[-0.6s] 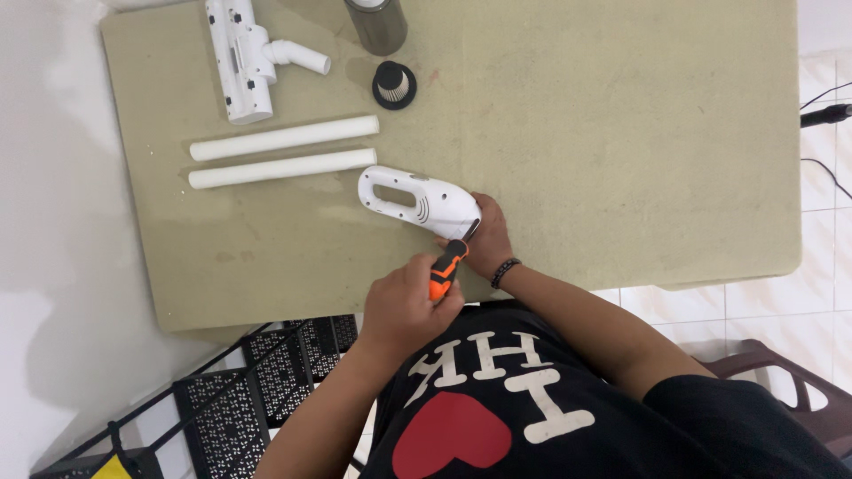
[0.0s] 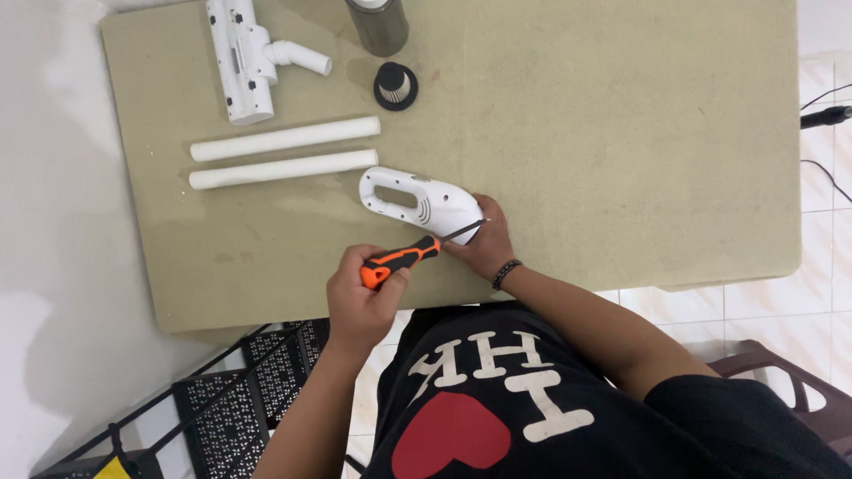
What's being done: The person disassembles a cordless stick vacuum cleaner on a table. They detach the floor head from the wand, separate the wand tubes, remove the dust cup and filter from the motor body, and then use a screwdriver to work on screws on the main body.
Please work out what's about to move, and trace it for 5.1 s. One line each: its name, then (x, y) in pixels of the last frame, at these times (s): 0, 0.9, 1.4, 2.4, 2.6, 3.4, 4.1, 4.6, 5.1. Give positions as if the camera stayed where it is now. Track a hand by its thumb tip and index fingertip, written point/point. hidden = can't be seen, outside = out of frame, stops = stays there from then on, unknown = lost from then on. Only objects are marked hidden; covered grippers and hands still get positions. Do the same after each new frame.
orange and black screwdriver: (421, 250) (409, 226) (423, 207) (424, 208) (422, 208) (420, 204) (434, 239) (442, 258) (427, 279)
tiny silver screw: (487, 220) (501, 203) (515, 182) (516, 184) (516, 184) hidden hidden hidden hidden
left hand: (400, 269)/(382, 256) (365, 239)/(367, 232) (383, 216)/(386, 211) (381, 213)/(394, 210) (378, 215)/(391, 212) (377, 214)/(388, 210) (390, 246)/(401, 239) (403, 269)/(411, 259) (419, 299)/(415, 281)
right hand: (442, 241)/(473, 195) (525, 215)/(518, 214) (535, 182)/(522, 183) (525, 185)/(519, 189) (521, 183)/(515, 186) (511, 135)/(512, 128) (492, 243)/(483, 219) (473, 254)/(463, 251) (447, 286)/(438, 269)

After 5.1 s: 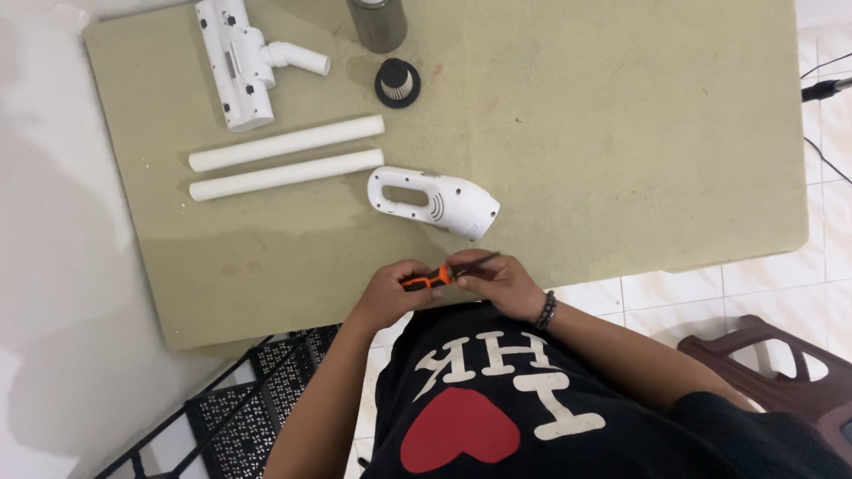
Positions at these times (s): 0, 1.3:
orange and black screwdriver: (442, 275) (429, 253)
left hand: (435, 296)/(429, 279) (429, 272)/(425, 259)
right hand: (464, 281)/(453, 265) (475, 262)/(496, 213)

